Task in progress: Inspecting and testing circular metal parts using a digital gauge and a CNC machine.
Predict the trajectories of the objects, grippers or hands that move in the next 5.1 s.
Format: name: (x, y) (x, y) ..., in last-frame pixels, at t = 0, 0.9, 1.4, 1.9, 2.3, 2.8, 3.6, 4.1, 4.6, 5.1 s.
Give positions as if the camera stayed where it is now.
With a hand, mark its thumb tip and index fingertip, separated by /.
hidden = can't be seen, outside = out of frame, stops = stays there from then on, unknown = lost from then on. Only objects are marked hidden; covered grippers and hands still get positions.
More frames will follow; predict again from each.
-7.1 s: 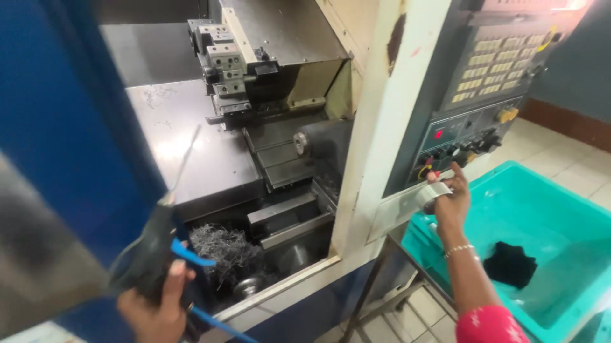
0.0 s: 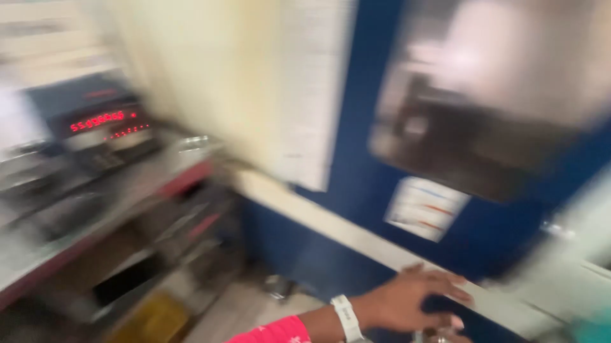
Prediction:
shiny metal ring: (437, 337) (66, 159) (49, 169) (31, 180) (15, 190) (23, 186) (20, 187) (24, 184) (20, 180) outside
left hand: (450, 326)/(459, 298) (50, 182)/(14, 171) unknown
right hand: (423, 299)/(398, 303) (28, 180)/(40, 153) unknown

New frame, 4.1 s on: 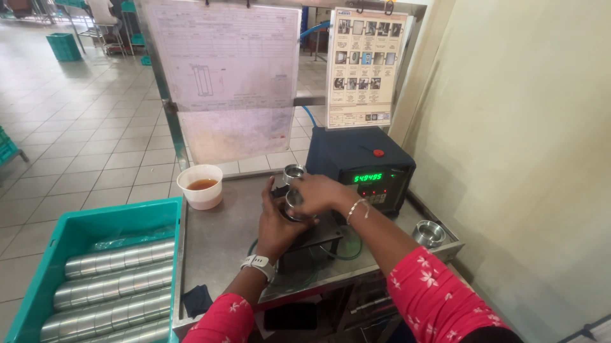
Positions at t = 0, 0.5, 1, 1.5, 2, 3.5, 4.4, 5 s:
black air blow gun with blue trigger: hidden hidden hidden hidden hidden hidden outside (590, 292)
shiny metal ring: (300, 202) (300, 199) (221, 222) (215, 236) hidden hidden hidden hidden
left hand: (316, 221)/(268, 176) (310, 223)/(264, 176) (179, 244)/(164, 224) (205, 260)/(204, 251) unknown
right hand: (294, 215)/(293, 187) (292, 210)/(302, 188) (210, 235)/(211, 206) (236, 282)/(230, 260) unknown

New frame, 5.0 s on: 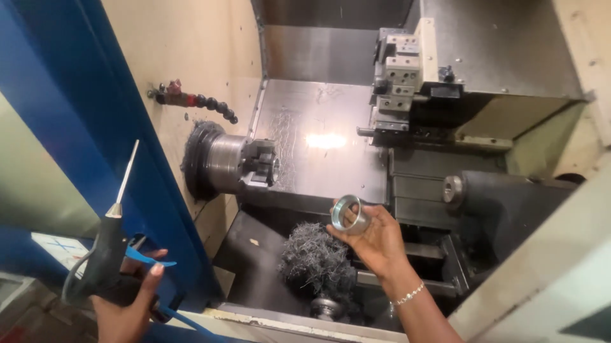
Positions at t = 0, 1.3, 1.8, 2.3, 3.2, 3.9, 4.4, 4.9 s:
black air blow gun with blue trigger: (105, 262) (114, 266) (251, 218) (270, 223) (280, 195) (289, 188) (283, 194) (258, 212)
blue sliding machine door with window: (57, 171) (124, 176) stops
shiny metal ring: (273, 169) hidden (282, 170) (313, 197) hidden hidden hidden hidden
shiny metal ring: (350, 214) (284, 154) (299, 150) (337, 192) (340, 235) (338, 233) (324, 212) (287, 173)
left hand: (160, 268)/(160, 256) (169, 271)/(149, 258) (267, 244)/(251, 232) (281, 239)/(270, 249) (271, 217)/(266, 205) (282, 209)/(278, 202) (276, 210)/(273, 205) (259, 234)/(241, 224)
right hand: (365, 206)/(348, 203) (296, 137)/(279, 146) (305, 132)/(291, 147) (356, 181)/(324, 187) (345, 223)/(335, 227) (342, 224)/(333, 229) (326, 203)/(319, 210) (290, 163)/(285, 170)

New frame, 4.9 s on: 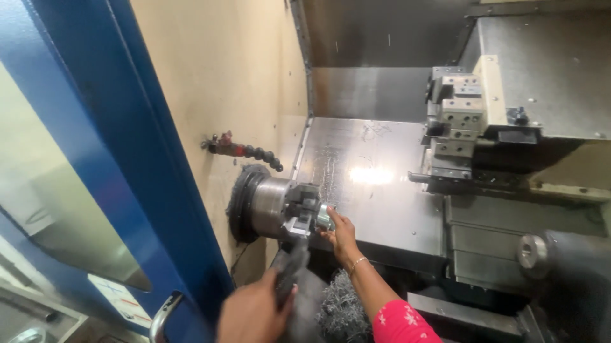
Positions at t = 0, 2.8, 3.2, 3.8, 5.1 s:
black air blow gun with blue trigger: (292, 267) hidden hidden outside outside
blue sliding machine door with window: (81, 181) hidden hidden (350, 322) outside
shiny metal ring: hidden (349, 269) outside outside outside
right hand: (329, 208)/(324, 213) (337, 264)/(352, 256) outside outside outside

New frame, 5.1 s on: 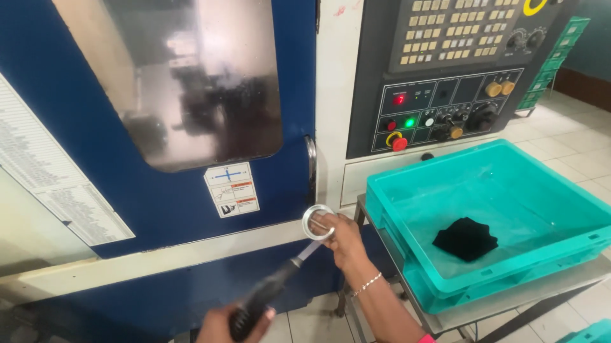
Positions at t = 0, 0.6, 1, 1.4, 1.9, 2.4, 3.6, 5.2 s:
black air blow gun with blue trigger: (263, 298) (251, 316) (243, 317) (228, 327) (224, 326) (224, 324) (216, 315) (282, 211)
shiny metal ring: (319, 222) (326, 233) (324, 236) (312, 251) (317, 238) (327, 247) (328, 238) hidden
left hand: (266, 316)/(257, 307) (262, 329)/(254, 321) (258, 338)/(249, 327) (244, 342)/outside (241, 340)/(230, 337) (242, 341)/(226, 340) (228, 333)/(225, 318) (261, 301)/(267, 292)
right hand: (322, 219)/(321, 216) (324, 223)/(324, 224) (322, 227)/(321, 224) (319, 248)/(311, 234) (311, 224)/(305, 221) (308, 215)/(306, 222) (306, 218)/(305, 227) unknown

